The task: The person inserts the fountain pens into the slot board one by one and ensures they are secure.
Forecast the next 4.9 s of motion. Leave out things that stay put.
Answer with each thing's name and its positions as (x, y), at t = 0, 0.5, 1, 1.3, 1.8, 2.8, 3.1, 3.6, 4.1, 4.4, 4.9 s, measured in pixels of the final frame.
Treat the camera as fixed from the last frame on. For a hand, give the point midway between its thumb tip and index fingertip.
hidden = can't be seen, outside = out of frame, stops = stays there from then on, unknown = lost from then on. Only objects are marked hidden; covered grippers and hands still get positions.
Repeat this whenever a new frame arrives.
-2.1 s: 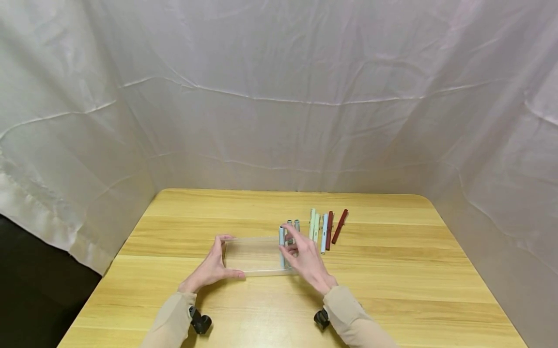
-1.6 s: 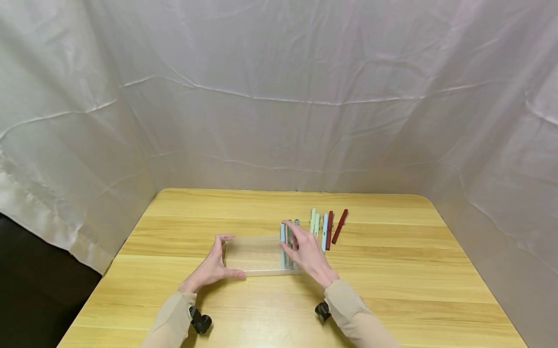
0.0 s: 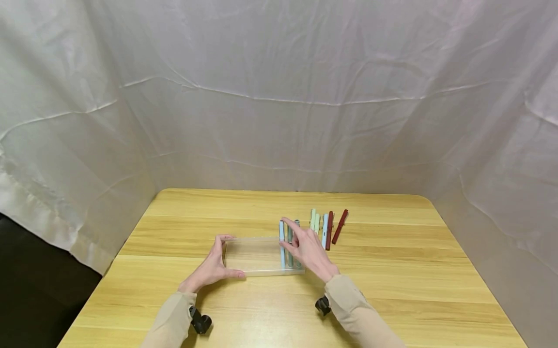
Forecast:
dark red fountain pen: (340, 226) (340, 226) (340, 226) (340, 226) (340, 226) (341, 227) (339, 232) (345, 247) stops
right hand: (282, 231) (296, 234) (330, 234) (341, 235) (346, 232) (345, 226) (344, 229) (347, 238) (348, 230) stops

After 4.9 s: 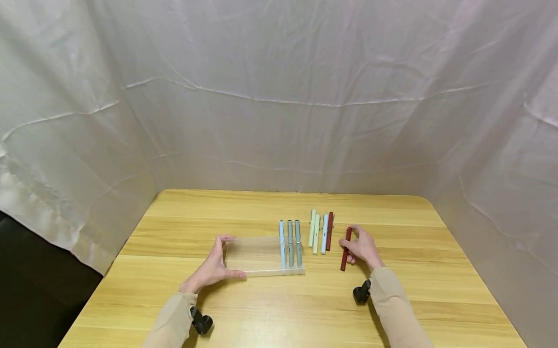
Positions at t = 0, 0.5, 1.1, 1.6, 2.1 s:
dark red fountain pen: (346, 248) (346, 249) (346, 248) (345, 246) (336, 240)

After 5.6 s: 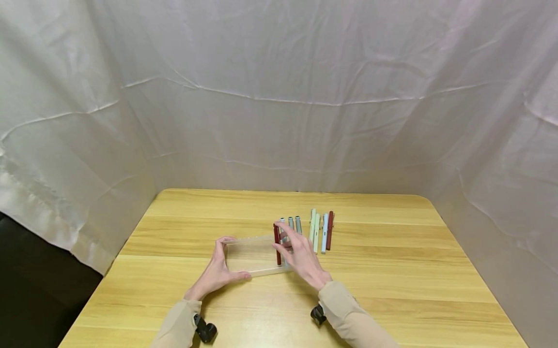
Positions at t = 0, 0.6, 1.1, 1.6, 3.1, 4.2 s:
right hand: (276, 234) (276, 235) (276, 232) (275, 231) (281, 231) (319, 229)

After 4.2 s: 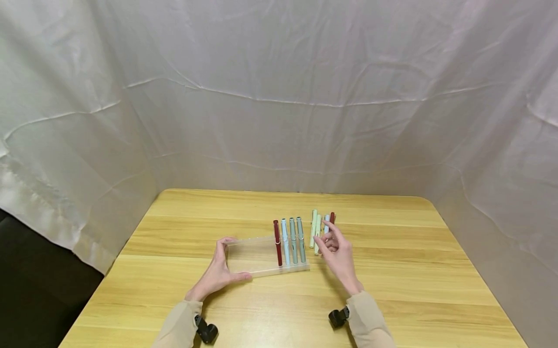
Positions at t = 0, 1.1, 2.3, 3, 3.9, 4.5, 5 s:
dark red fountain pen: (331, 228) (331, 228) (332, 231) (334, 243) (337, 247) stops
right hand: (320, 230) (341, 232) (336, 235) (340, 246) stops

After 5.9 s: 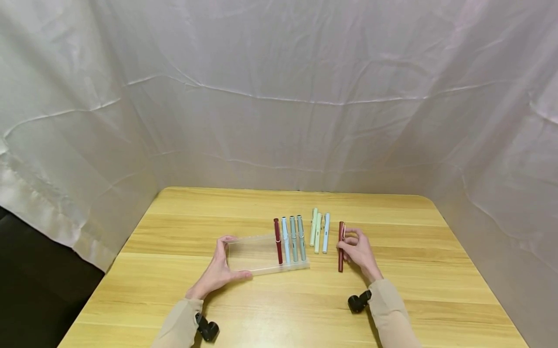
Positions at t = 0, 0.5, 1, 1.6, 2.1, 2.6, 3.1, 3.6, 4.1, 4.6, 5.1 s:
dark red fountain pen: (341, 246) (342, 245) (341, 243) (334, 239) (326, 237) (317, 239) (307, 237) (296, 238) (287, 239) (281, 241) (276, 242)
right hand: (343, 237) (343, 231) (343, 225) (338, 223) (330, 225) (319, 230) (308, 231) (298, 232) (290, 230) (283, 228) (276, 231)

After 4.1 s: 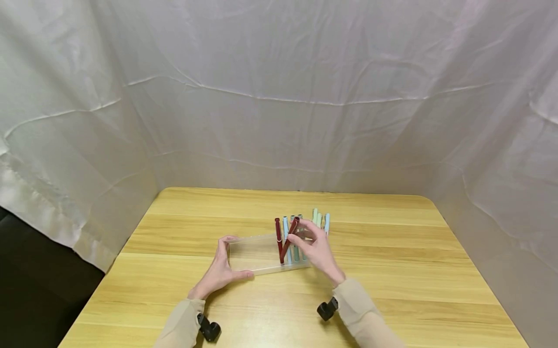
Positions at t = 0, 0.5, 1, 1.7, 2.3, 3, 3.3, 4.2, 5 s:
dark red fountain pen: (289, 239) (282, 241) (278, 242) (274, 244) stops
right hand: (291, 230) (285, 228) (278, 231) (273, 234) (272, 234) (271, 231) (270, 230) (271, 230) (306, 228)

